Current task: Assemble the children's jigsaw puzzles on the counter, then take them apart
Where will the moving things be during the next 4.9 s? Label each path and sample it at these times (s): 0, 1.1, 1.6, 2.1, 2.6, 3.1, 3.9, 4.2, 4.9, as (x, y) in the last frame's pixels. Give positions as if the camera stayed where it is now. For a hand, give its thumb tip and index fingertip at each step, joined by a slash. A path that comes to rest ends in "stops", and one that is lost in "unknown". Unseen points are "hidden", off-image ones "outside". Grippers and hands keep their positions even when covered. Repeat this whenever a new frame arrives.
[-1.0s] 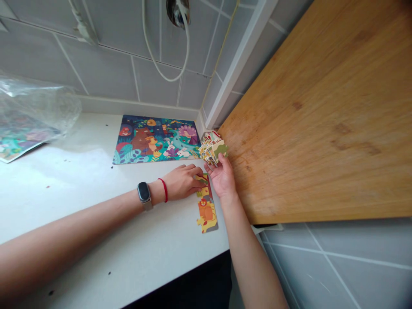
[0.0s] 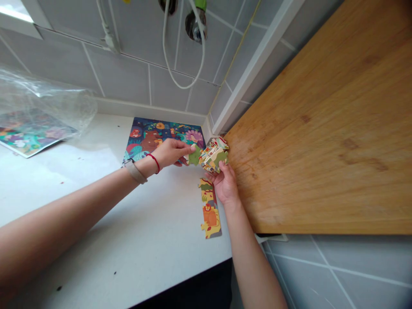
stack of jigsaw pieces: (214, 158) (224, 158) (226, 158) (227, 158) (228, 157) (226, 158) (217, 157) (219, 157) (217, 160)
green treetop jigsaw piece: (193, 155) (206, 173) (207, 173) (208, 171) (208, 171) (206, 171) (206, 171) (206, 171) hidden
orange and yellow leaf jigsaw piece: hidden hidden hidden hidden hidden hidden (193, 156) (199, 204) (207, 225)
left hand: (203, 152)/(192, 155) (208, 167)/(207, 163) (203, 179)/(205, 179) (204, 175)/(206, 175) (202, 172)/(205, 174) (203, 156)/(204, 158) (193, 152)/(193, 148) (199, 196)/(203, 192) (207, 214)/(206, 212)
right hand: (220, 162)/(218, 158) (228, 160)/(229, 157) (230, 160)/(231, 156) (232, 160)/(231, 157) (232, 160)/(231, 156) (230, 160)/(229, 157) (222, 161)/(220, 158) (223, 161)/(223, 160) (221, 162)/(219, 160)

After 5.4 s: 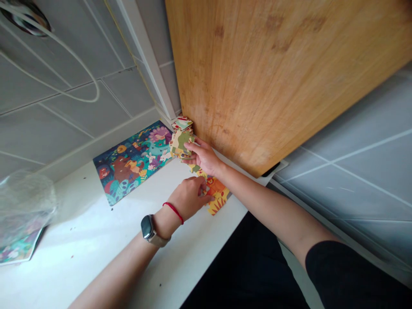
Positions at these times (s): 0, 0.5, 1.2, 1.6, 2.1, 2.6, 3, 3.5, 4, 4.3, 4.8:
orange lion cub jigsaw piece: hidden hidden hidden hidden hidden hidden hidden hidden (161, 149) (173, 170) (198, 189)
left hand: (212, 197)/(204, 194) (211, 198)/(203, 195) (216, 196)/(205, 193) (217, 198)/(205, 192) (214, 204)/(213, 202) (228, 246)/(223, 204) (224, 233)/(223, 208) (171, 154)/(167, 149) (164, 157)/(158, 149) (170, 173)/(172, 162) (193, 183)/(199, 175)

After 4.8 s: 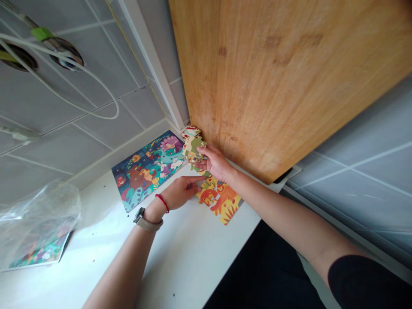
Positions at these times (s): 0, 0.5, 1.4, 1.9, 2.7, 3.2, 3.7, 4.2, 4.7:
stack of jigsaw pieces: (194, 149) (194, 149) (194, 149) (194, 150) (194, 149) (194, 150) (190, 154) stops
left hand: (203, 190)/(208, 182) (205, 189)/(208, 186) (214, 202)/(205, 191) (213, 203)/(205, 191) (212, 192)/(204, 190) (209, 187)/(200, 191) (178, 161)/(178, 155) (180, 165)/(175, 156) (174, 160)/(171, 158)
right hand: (196, 147)/(196, 147) (196, 148)/(196, 147) (195, 147)/(195, 147) (195, 147)/(196, 148) (195, 148)/(197, 148) (195, 148)/(197, 149) (192, 154)/(191, 151) stops

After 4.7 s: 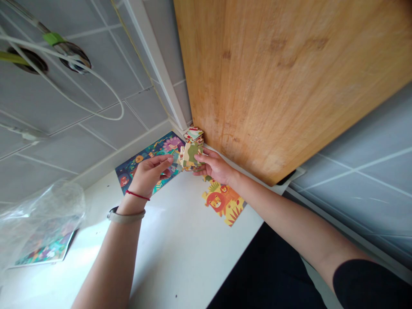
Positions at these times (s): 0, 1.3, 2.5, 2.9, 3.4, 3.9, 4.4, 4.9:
blue elephant jigsaw piece: (174, 158) (198, 187) stops
left hand: (177, 161)/(174, 159) (198, 181)/(196, 186) (202, 185)/(194, 181) (205, 187)/(198, 178) (203, 189)/(199, 177) (203, 194)/(201, 180) (208, 213)/(208, 189) (195, 181)/(194, 176)
right hand: (194, 157)/(193, 152) (198, 149)/(200, 149) stops

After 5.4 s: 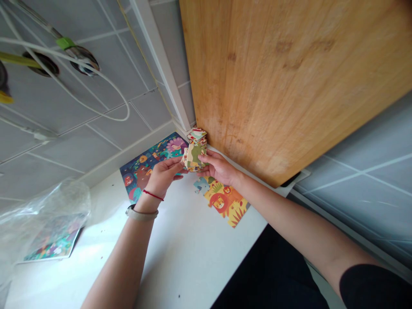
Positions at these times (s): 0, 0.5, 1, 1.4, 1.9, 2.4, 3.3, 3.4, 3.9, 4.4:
stack of jigsaw pieces: (196, 156) (200, 152) (201, 149) (201, 150) (201, 150) (201, 150) (201, 151) (200, 151) (200, 151) (195, 158)
pale blue and green jigsaw piece: hidden (178, 157) (194, 172) (196, 171) (197, 172) (197, 172) (196, 173) stops
left hand: (188, 162)/(186, 160) (174, 160)/(168, 161) (191, 171)/(186, 171) (187, 171)/(184, 170) (195, 179)/(196, 173) (193, 179)/(197, 174) (196, 190)/(200, 182) (197, 190)/(199, 182) (195, 182)/(196, 179) (188, 164)/(186, 160)
right hand: (197, 157)/(196, 154) (201, 152)/(201, 150) (202, 149)/(205, 149) (202, 150)/(205, 150) (202, 150)/(204, 149) (202, 150)/(205, 150) (202, 150)/(205, 150) (202, 150)/(205, 150) (202, 150)/(204, 150) (196, 158)/(194, 155)

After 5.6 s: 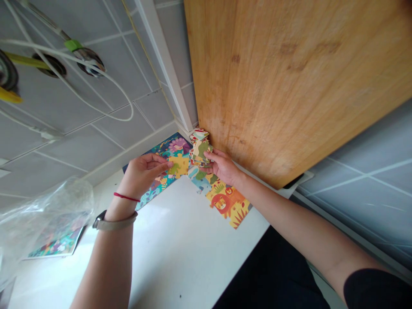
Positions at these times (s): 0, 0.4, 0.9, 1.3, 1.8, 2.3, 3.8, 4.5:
yellow jigsaw piece with green patch: (178, 167) (190, 182) (215, 219) (218, 226) (220, 229) stops
left hand: (177, 167)/(167, 165) (186, 175)/(184, 175) (210, 206)/(210, 207) (213, 211)/(211, 212) (215, 216)/(210, 216) (212, 214)/(211, 213) (229, 214)/(216, 212) (219, 215)/(209, 211)

